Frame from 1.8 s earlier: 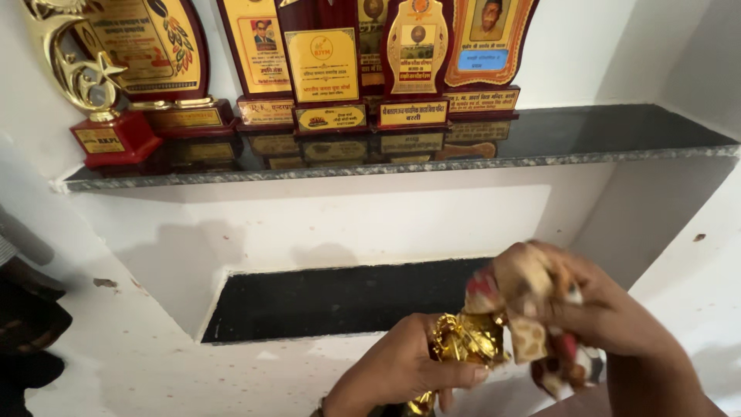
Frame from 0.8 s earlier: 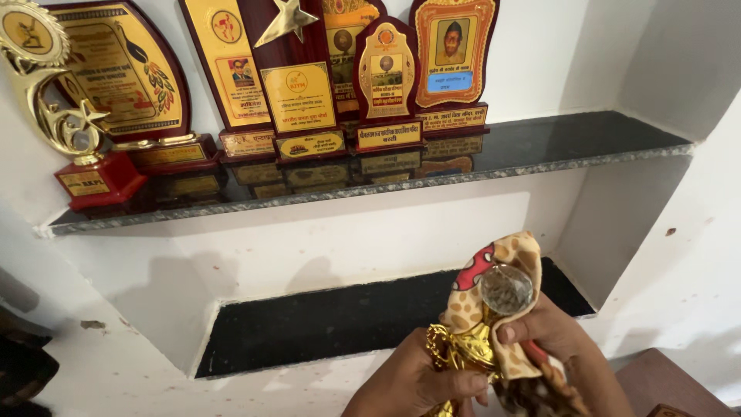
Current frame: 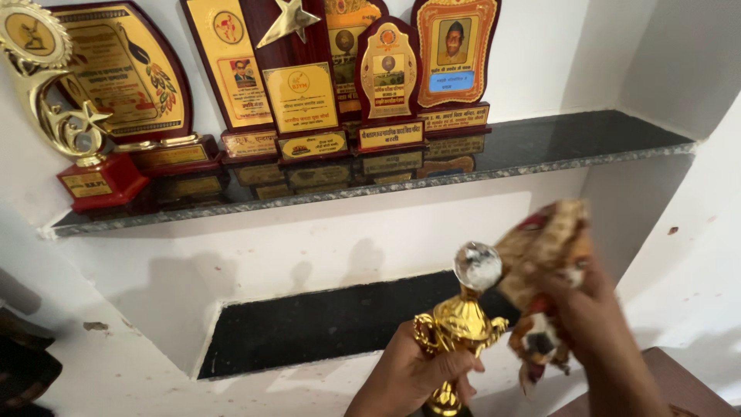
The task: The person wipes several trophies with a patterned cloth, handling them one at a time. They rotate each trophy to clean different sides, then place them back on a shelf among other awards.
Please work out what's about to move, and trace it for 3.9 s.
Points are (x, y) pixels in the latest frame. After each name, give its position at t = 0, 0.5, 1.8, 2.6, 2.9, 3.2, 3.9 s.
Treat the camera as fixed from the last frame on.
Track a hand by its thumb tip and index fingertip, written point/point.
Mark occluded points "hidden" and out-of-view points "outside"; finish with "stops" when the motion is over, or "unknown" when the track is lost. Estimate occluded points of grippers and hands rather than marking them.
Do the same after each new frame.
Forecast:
gold cup trophy with crystal top: (456, 338) (438, 309) (434, 299) (449, 304) (451, 300) (454, 297) (457, 298)
patterned cloth: (544, 272) (491, 326) (497, 315) (507, 326) (502, 324) (512, 313) (540, 277)
left hand: (466, 352)/(473, 347) (427, 307)/(453, 306) (453, 305)/(449, 283) (451, 327)/(414, 267) (453, 326)/(415, 264) (451, 325)/(417, 260) (465, 327)/(431, 265)
right hand: (535, 276)/(550, 245) (500, 308)/(493, 287) (497, 309)/(492, 286) (484, 310)/(489, 285) (484, 311)/(490, 288) (490, 300)/(494, 284) (530, 280)/(537, 251)

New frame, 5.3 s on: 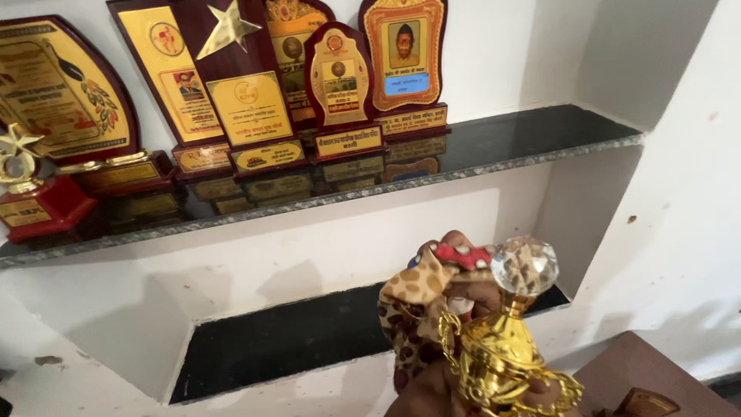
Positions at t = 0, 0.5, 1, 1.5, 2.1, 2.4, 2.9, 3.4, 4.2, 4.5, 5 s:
gold cup trophy with crystal top: (496, 371) (460, 347) (397, 295) (400, 292) (419, 284) (403, 287) (385, 284) (398, 283) (376, 283) (392, 288) (414, 285)
patterned cloth: (421, 301) (476, 292) (530, 278) (491, 344) (418, 323) (431, 355) (465, 343) (409, 369) (408, 332) (422, 321) (445, 306)
left hand: (467, 386)/(508, 369) (437, 368)/(484, 340) (391, 313)/(416, 305) (394, 311)/(409, 298) (419, 315)/(421, 283) (402, 319)/(409, 284) (376, 302)/(389, 284) (393, 302)/(393, 261) (387, 283)/(388, 270) (404, 297)/(403, 273) (427, 306)/(383, 266)
right hand: (426, 302)/(418, 291) (441, 294)/(435, 271) (546, 281)/(540, 239) (470, 342)/(439, 308) (426, 346)/(410, 298) (440, 387)/(421, 356) (485, 339)/(453, 309) (413, 379)/(411, 332) (401, 350)/(419, 294) (403, 332)/(413, 296) (426, 315)/(442, 287)

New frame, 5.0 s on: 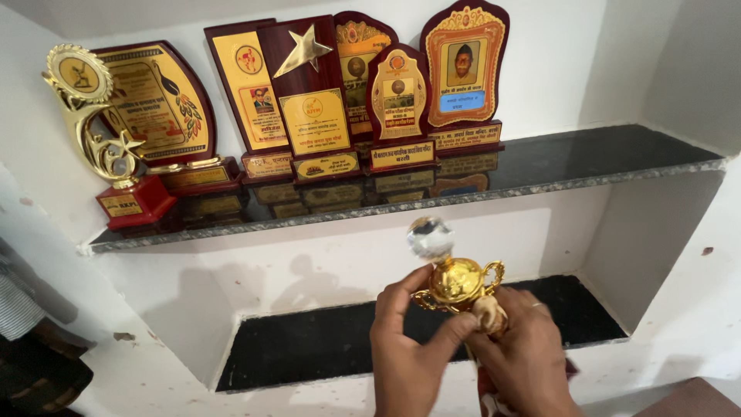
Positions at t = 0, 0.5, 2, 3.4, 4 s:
gold cup trophy with crystal top: (459, 294) (454, 308) (441, 309) (420, 287) (437, 287)
patterned cloth: (489, 319) (486, 338) (471, 344) (540, 362) (506, 359)
left hand: (473, 315)/(430, 273) (471, 336)/(450, 289) (458, 312)/(451, 293) (426, 277)/(419, 269) (446, 292)/(436, 263)
right hand: (469, 326)/(486, 299) (456, 350)/(464, 335) (460, 342)/(473, 312) (534, 349)/(534, 344) (477, 375)/(470, 311)

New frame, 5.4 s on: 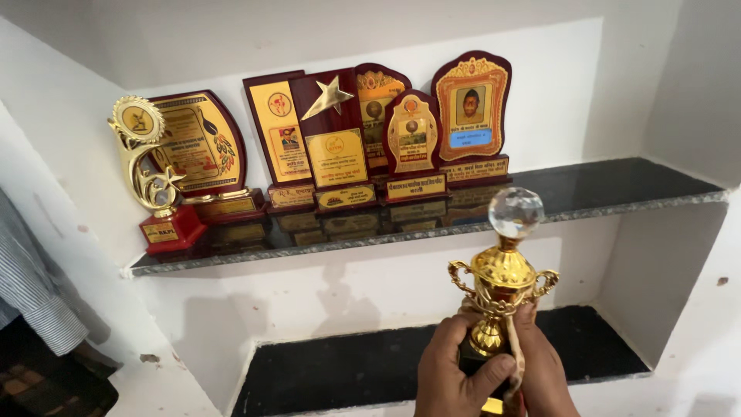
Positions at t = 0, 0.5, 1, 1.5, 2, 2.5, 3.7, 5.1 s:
gold cup trophy with crystal top: (500, 297) (505, 313) (511, 314) (536, 313) (513, 300) (502, 306) (504, 298) (537, 303)
patterned cloth: (515, 359) (508, 350) (522, 374) (545, 383) (520, 377) (509, 389) (524, 399) (531, 384)
left hand: (509, 355)/(481, 320) (508, 363)/(474, 321) (506, 381)/(470, 314) (551, 357)/(482, 318) (521, 340)/(489, 326) (509, 347)/(489, 333) (504, 355)/(505, 335) (501, 372)/(475, 321)
right hand: (529, 305)/(495, 310) (512, 312)/(481, 313) (507, 357)/(486, 325) (551, 333)/(528, 324) (550, 325)/(509, 311) (532, 336)/(507, 321) (538, 333)/(510, 320) (499, 370)/(522, 333)

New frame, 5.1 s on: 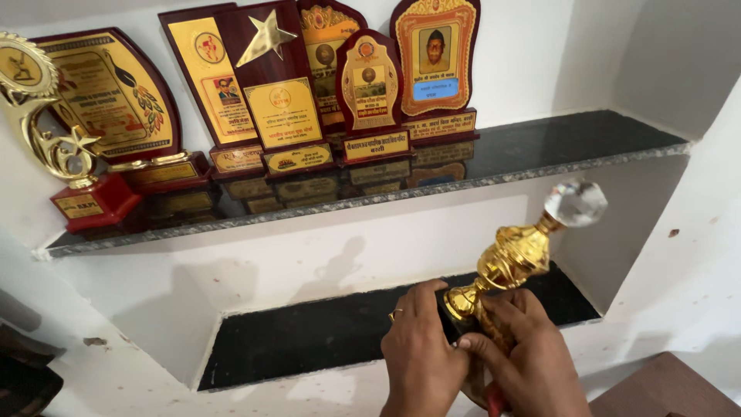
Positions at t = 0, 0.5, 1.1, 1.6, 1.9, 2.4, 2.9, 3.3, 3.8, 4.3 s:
gold cup trophy with crystal top: (501, 266) (542, 285) (583, 287) (595, 284) (595, 276) (577, 263) (466, 212) (440, 187) (458, 189) (471, 188)
patterned cloth: (492, 347) (505, 372) (508, 366) (539, 378) (529, 376) (578, 386) (593, 325) (659, 335) (529, 317) (585, 325)
left hand: (462, 338)/(437, 288) (489, 357)/(455, 287) (478, 339)/(456, 281) (460, 293)/(494, 301) (477, 319)/(454, 287) (505, 363)/(490, 312) (493, 314)/(485, 252) (455, 227)/(481, 202) (485, 220)/(511, 217) (528, 250)/(507, 216)
right hand: (461, 337)/(485, 297) (480, 308)/(483, 287) (505, 294)/(509, 279) (518, 313)/(510, 287) (520, 298)/(508, 281) (527, 317)/(511, 298) (606, 250)/(587, 248) outside (536, 312)/(557, 284) (595, 314)/(602, 304)

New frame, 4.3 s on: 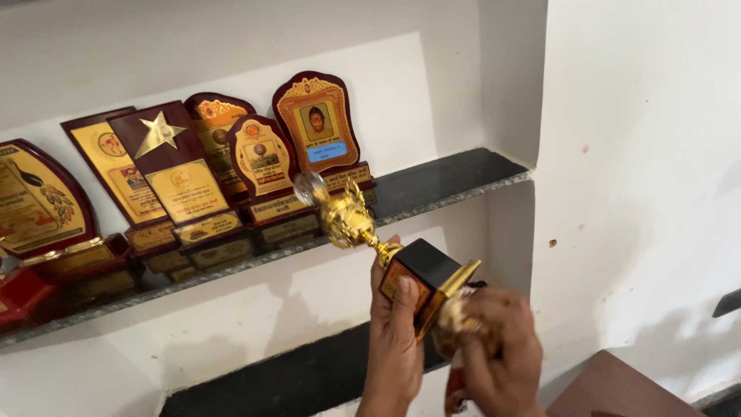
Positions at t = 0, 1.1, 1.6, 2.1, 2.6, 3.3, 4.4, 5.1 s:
gold cup trophy with crystal top: (357, 228) (444, 245) (460, 256) (438, 242) (435, 244) (411, 270) (422, 282) (433, 285)
patterned cloth: (460, 330) (515, 344) (525, 355) (516, 321) (526, 329) (478, 311) (464, 323) (519, 350)
left hand: (401, 273)/(396, 246) (465, 340)/(453, 283) (495, 352)/(463, 288) (489, 320)/(455, 271) (461, 282)/(470, 265) (436, 280)/(454, 284) (445, 294)/(451, 305) (469, 312)/(472, 275)
right hand: (468, 319)/(468, 309) (505, 292)/(480, 271) (512, 371)/(462, 295) (500, 316)/(493, 288) (522, 322)/(513, 294) (489, 342)/(478, 311) (469, 365)/(453, 340) (527, 344)/(499, 321)

